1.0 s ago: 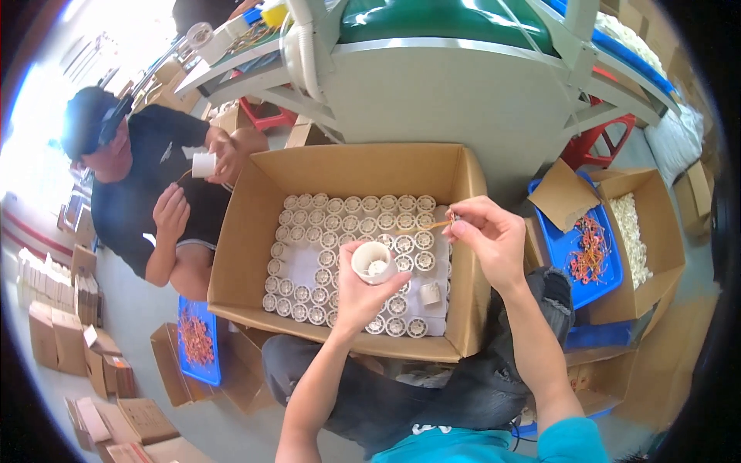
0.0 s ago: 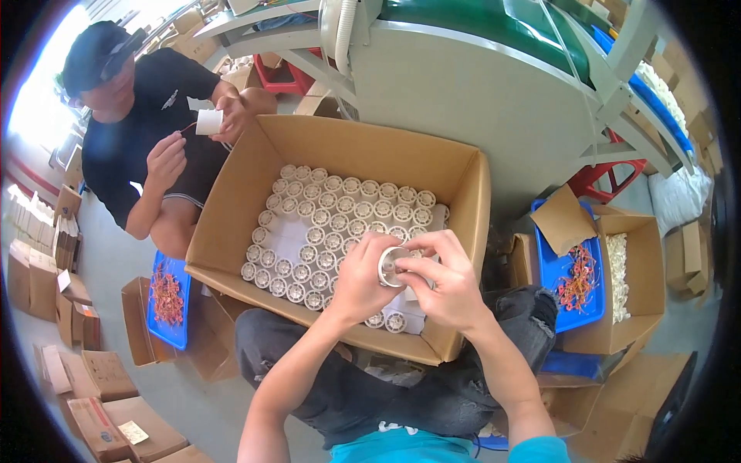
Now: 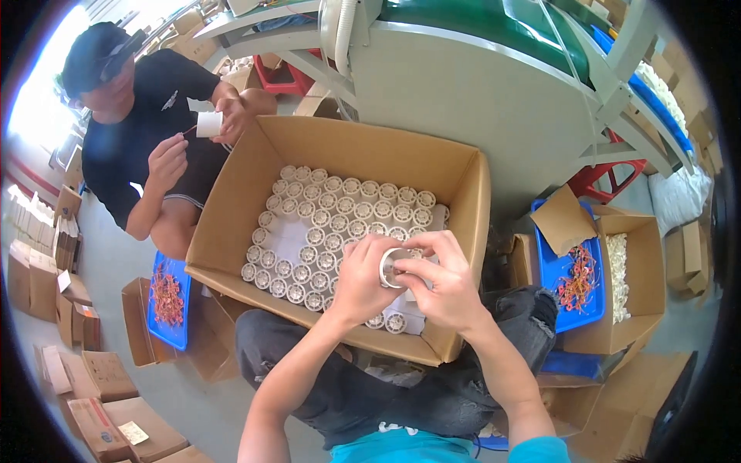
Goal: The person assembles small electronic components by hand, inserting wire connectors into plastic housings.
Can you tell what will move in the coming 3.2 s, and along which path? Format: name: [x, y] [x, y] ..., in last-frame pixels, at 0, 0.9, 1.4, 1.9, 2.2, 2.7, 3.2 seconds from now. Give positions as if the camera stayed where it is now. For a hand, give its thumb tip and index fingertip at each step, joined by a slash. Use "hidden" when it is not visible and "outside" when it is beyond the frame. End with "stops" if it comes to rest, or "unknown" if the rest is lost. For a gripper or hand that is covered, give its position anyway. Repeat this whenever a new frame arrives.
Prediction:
white cylindrical plastic housing: [396, 269] [401, 276] [396, 276] [387, 279] [385, 277] [404, 48] outside
left hand: [406, 276]/[399, 246] [410, 280]/[406, 256] [404, 279]/[400, 257] [398, 280]/[396, 258] [398, 285]/[397, 256] [425, 66]/[396, 26] outside
right hand: [407, 277]/[402, 263] [400, 277]/[394, 270] [399, 279]/[393, 270] [391, 283]/[386, 273] [395, 281]/[387, 273] [444, 238]/[445, 214] [425, 243]/[425, 220]

